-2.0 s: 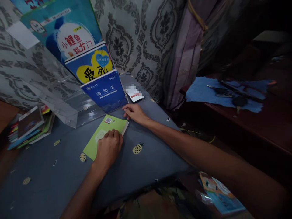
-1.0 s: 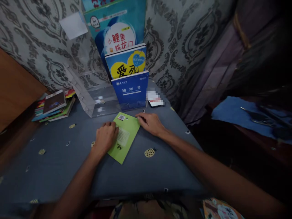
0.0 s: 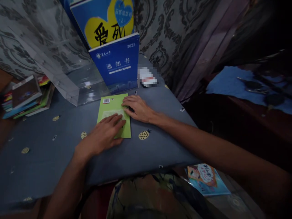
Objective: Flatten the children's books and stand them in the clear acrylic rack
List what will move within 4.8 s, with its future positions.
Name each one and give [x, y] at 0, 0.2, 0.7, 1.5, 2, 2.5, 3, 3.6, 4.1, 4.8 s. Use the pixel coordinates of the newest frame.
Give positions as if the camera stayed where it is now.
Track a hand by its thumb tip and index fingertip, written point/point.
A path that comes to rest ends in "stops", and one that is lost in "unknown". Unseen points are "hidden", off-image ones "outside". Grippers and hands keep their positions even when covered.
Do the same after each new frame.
small book with girl illustration and green back cover: [114, 116] [114, 116] [113, 117] [112, 117] [113, 117] [116, 119] [114, 119] [111, 116] [109, 115] [113, 129]
left hand: [121, 137]/[126, 123] [121, 137]/[124, 130] [120, 135]/[123, 134] [103, 109]/[108, 104] [107, 101]/[106, 99] [101, 123]/[94, 128] [128, 132]/[128, 122] [126, 123]/[120, 126] [117, 118]/[116, 123] [111, 98]/[108, 107]
right hand: [124, 108]/[121, 108] [123, 111]/[120, 110] [122, 113]/[119, 115] [117, 124]/[118, 125] [118, 142]/[114, 135] [137, 106]/[130, 110] [129, 110]/[125, 111] [125, 103]/[125, 113] unknown

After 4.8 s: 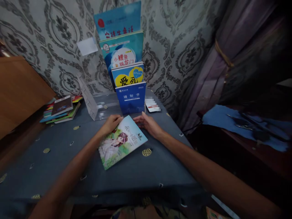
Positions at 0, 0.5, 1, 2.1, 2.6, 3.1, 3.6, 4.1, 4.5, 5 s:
small book with girl illustration and green back cover: [122, 141] [122, 139] [122, 138] [122, 138] [117, 134] stops
left hand: [124, 117]/[120, 123] [139, 146]/[136, 140] [138, 142]/[136, 141] [139, 143]/[136, 141] [133, 131]/[131, 131] [133, 130]/[131, 130] [117, 140]/[121, 135] [110, 155]/[117, 148] [112, 156]/[121, 152] [109, 154]/[120, 150]
right hand: [140, 111]/[132, 121] [138, 113]/[134, 120] [135, 119]/[134, 127] [135, 132]/[139, 136] [136, 129]/[132, 129] [136, 129]/[133, 129] [135, 130]/[133, 128] [133, 134]/[129, 127] [132, 127]/[128, 125] [125, 144]/[120, 145]

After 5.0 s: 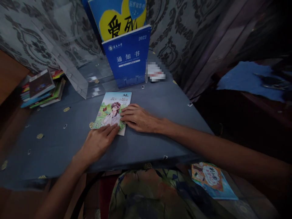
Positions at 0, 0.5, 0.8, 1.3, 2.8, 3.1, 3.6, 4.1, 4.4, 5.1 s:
small book with girl illustration and green back cover: [113, 113] [113, 111] [115, 111] [115, 115] [114, 115] [113, 115] [114, 115] [118, 115] [120, 114] [117, 121]
left hand: [108, 134]/[119, 128] [112, 126]/[114, 128] [113, 109]/[115, 105] [111, 102]/[111, 97] [104, 100]/[104, 99] [105, 98]/[106, 100] [108, 101]/[107, 100] [112, 100]/[108, 100] [113, 100]/[109, 99] [113, 100]/[116, 97]
right hand: [124, 121]/[119, 123] [120, 141]/[118, 139] [119, 139]/[111, 135] [124, 108]/[123, 98] [124, 119]/[125, 102] [124, 117]/[125, 102] [125, 116]/[125, 102] [127, 112]/[127, 100] [128, 109]/[128, 98] [134, 101]/[131, 92]

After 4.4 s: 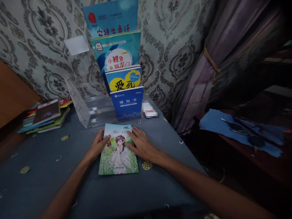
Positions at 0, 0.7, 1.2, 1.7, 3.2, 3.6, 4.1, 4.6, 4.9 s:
small book with girl illustration and green back cover: [118, 148] [115, 155] [123, 156] [127, 147] stops
left hand: [113, 135]/[109, 131] [113, 134]/[115, 130] [126, 133]/[130, 132] [134, 137]/[134, 129] [127, 148]/[129, 137] [116, 142]/[115, 131] [114, 141]/[115, 133] [115, 141]/[116, 134] [115, 141]/[116, 135]
right hand: [126, 143]/[126, 131] [131, 135]/[129, 126] [134, 133]/[130, 127] [138, 128]/[136, 121] [127, 143]/[127, 131] [127, 143]/[127, 131] [132, 136]/[132, 127] stops

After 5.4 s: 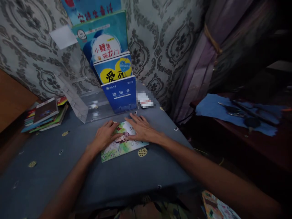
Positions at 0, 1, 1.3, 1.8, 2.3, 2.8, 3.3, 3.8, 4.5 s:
small book with girl illustration and green back cover: [123, 140] [121, 125] [119, 119] [124, 110] [120, 100] [116, 87] [115, 84] [119, 90] [121, 97]
dark blue 2022 notice booklet: [121, 95] [121, 95] [121, 95] [121, 95] [118, 87] [114, 79] [113, 78] [116, 78] [117, 81]
left hand: [122, 133]/[119, 126] [114, 116]/[107, 120] [111, 112]/[105, 117] [113, 106]/[111, 112] [110, 99]/[108, 105] [105, 90]/[103, 96] [105, 86]/[103, 94] [108, 92]/[106, 94] [111, 94]/[108, 95]
right hand: [124, 139]/[124, 118] [130, 114]/[132, 113] [126, 120]/[126, 118] [132, 106]/[131, 107] [129, 96]/[127, 97] [126, 84]/[127, 88] [129, 82]/[129, 84] [131, 88]/[131, 89] [133, 91]/[134, 90]

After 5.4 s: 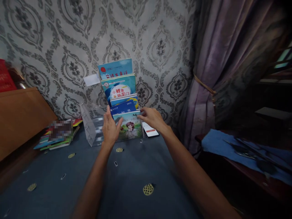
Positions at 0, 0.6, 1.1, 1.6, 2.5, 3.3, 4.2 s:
dark blue 2022 notice booklet: [125, 116] [127, 116] [128, 121] [128, 123] hidden hidden hidden
left hand: [122, 117]/[109, 105] [114, 113]/[115, 107] [114, 112]/[117, 110] [116, 114]/[117, 114] [120, 126]/[117, 118] [117, 126]/[118, 123] [117, 126]/[118, 122]

